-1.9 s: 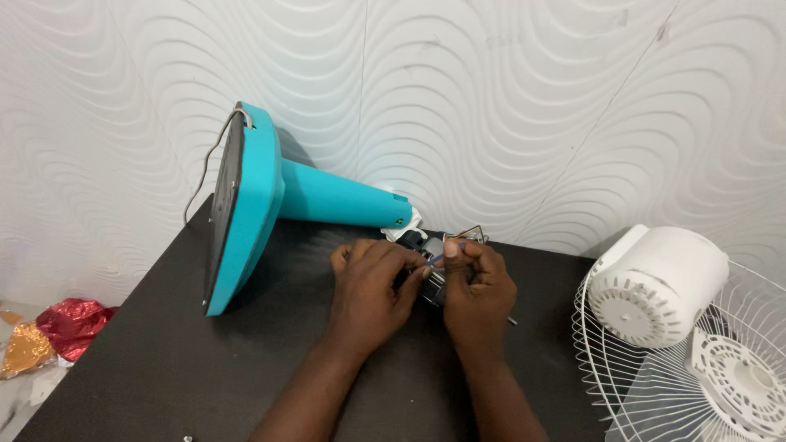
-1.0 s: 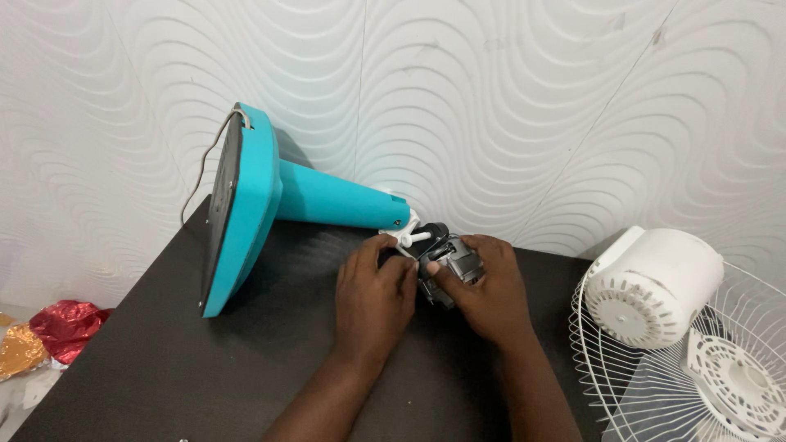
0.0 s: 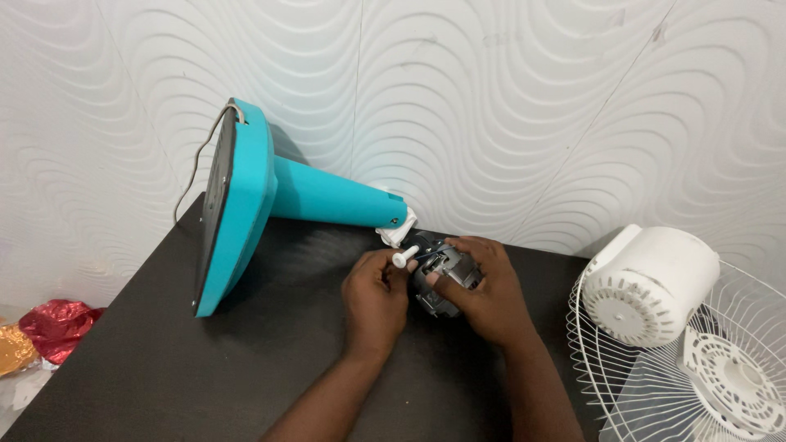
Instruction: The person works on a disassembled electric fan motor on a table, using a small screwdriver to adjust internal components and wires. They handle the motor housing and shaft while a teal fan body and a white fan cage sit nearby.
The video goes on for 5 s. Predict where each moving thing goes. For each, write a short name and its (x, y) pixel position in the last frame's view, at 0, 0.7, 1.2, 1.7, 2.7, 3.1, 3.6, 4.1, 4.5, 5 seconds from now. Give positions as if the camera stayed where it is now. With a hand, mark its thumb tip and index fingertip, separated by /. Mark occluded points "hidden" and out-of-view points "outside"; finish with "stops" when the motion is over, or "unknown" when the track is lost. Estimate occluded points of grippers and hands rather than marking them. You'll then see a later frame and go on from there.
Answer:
left hand: (407, 261)/(403, 259) (414, 257)/(401, 242) (414, 263)/(412, 249) (413, 259)/(412, 248) (413, 259)/(412, 250) (415, 259)/(410, 242) (415, 258)/(411, 249) (409, 252)/(406, 245) (418, 250)/(419, 230) (424, 254)/(424, 235)
right hand: (432, 278)/(449, 241) (454, 256)/(456, 251) (453, 265)/(455, 253) (448, 260)/(448, 252) (449, 267)/(447, 257) (456, 268)/(449, 258) (455, 267)/(447, 260) (460, 265)/(446, 254) (464, 267)/(448, 251) (461, 268)/(453, 256)

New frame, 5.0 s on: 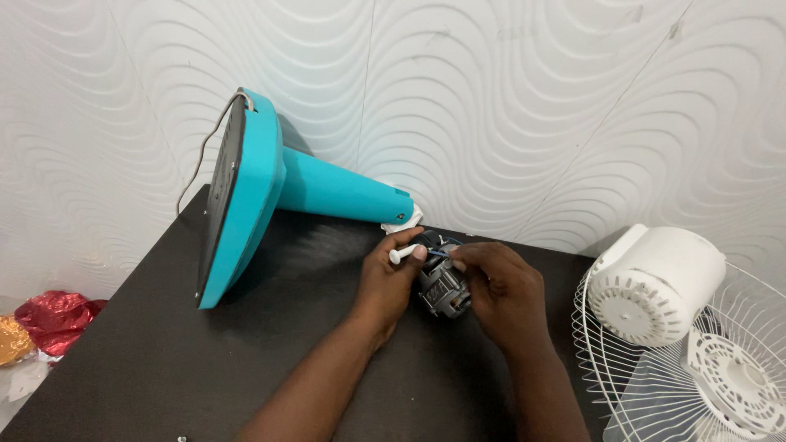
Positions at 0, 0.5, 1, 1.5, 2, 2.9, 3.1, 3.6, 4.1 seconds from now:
small blue screwdriver: (441, 254) (446, 245) (435, 236) (443, 246) (440, 257) (444, 253) (441, 257) (449, 253) (449, 256)
right hand: (463, 263)/(456, 251) (464, 246)/(457, 238) (448, 227)/(439, 220) (456, 240)/(454, 232) (459, 271)/(456, 261) (463, 265)/(457, 252) (454, 276)/(454, 265) (465, 265)/(465, 256) (471, 274)/(463, 259)

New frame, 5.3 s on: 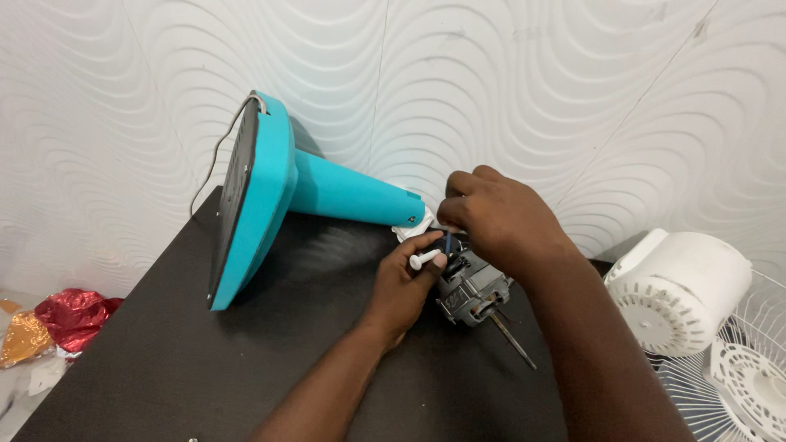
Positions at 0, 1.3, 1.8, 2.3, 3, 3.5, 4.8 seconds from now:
small blue screwdriver: (448, 242) (466, 273) (463, 258) (467, 233) (454, 235) (454, 241) (459, 240)
right hand: (458, 224)/(450, 225) (478, 290)/(481, 276) (474, 266)/(479, 259) (464, 222)/(457, 223) (451, 220)/(437, 214) (449, 221)/(440, 228) (460, 223)/(451, 232)

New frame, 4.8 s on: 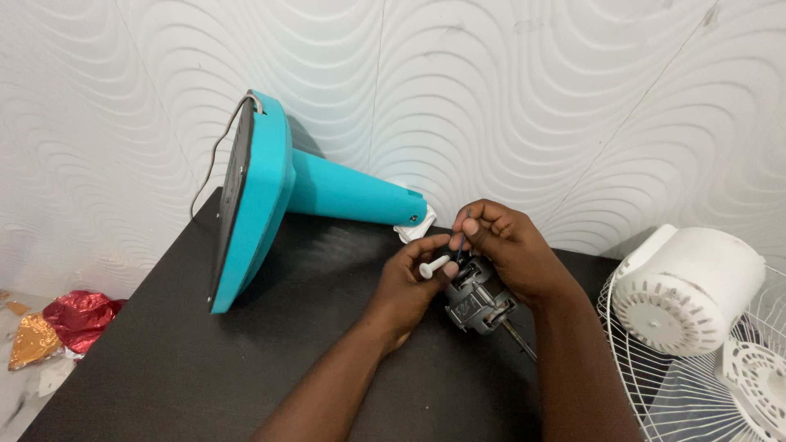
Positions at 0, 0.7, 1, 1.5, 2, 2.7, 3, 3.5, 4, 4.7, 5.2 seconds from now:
gray metal fan motor with white knob: (475, 293) (477, 295) (478, 295) (479, 294) (481, 296) (458, 277) (457, 271) (463, 266) stops
small blue screwdriver: (463, 241) (465, 238) (469, 238) (458, 242) (469, 244) (480, 232) (473, 254) (475, 260) (468, 260) stops
left hand: (458, 267)/(454, 240) (458, 271)/(456, 242) (461, 274)/(458, 242) (462, 274)/(457, 240) (462, 273)/(458, 242) (442, 254)/(430, 224) (443, 255)/(432, 223) (444, 258)/(430, 226) stops
right hand: (464, 223)/(455, 232) (466, 226)/(456, 234) (469, 227)/(460, 229) (452, 224)/(442, 231) (471, 220)/(462, 226) (490, 221)/(491, 218) (484, 261)/(491, 254) (486, 269)/(492, 261) (476, 275)/(483, 270) (473, 273)/(480, 271) (465, 269)/(473, 265)

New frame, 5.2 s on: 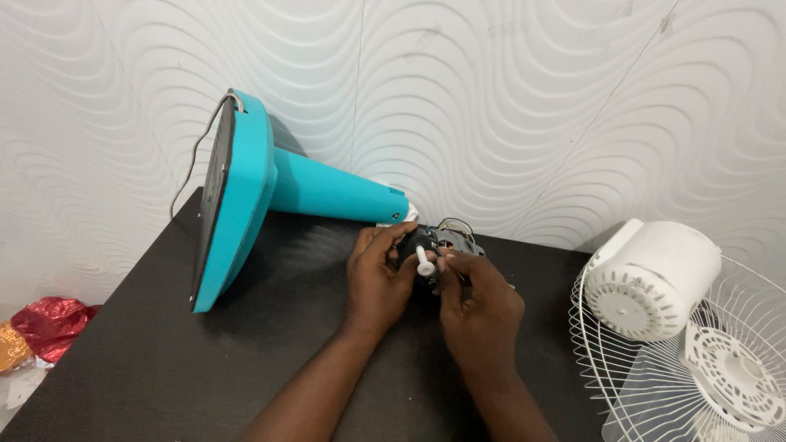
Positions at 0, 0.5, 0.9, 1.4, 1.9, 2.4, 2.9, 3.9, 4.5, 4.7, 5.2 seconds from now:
small blue screwdriver: (441, 254) (444, 253) (447, 252) (463, 242) (448, 227) (443, 223) (440, 226) (468, 221) (433, 227) (437, 226) (448, 223)
right hand: (443, 263)/(450, 259) (452, 271)/(445, 259) (449, 261)/(459, 256) (450, 253)/(470, 231) (440, 237)/(449, 235) (442, 237)/(444, 222) (438, 237)/(442, 228) (453, 235)/(457, 225) (435, 242)/(438, 232) (433, 244)/(436, 238) (433, 244)/(431, 244)

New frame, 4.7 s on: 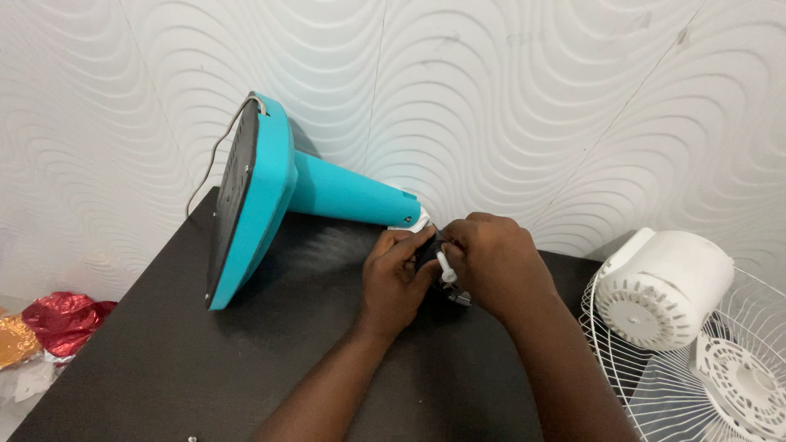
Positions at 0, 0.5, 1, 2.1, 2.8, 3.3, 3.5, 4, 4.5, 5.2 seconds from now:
small blue screwdriver: (450, 229) (461, 226) (471, 223) (475, 233) (460, 230) (449, 227) (448, 228) (450, 233) (455, 231) (439, 229)
right hand: (446, 247)/(448, 241) (446, 247)/(443, 248) (460, 241)/(473, 204) (470, 241)/(473, 231) (441, 244)/(441, 244) (454, 236)/(452, 230) (455, 239)/(452, 234) (453, 242)/(451, 231) (456, 240)/(458, 227) (443, 243)/(445, 234)

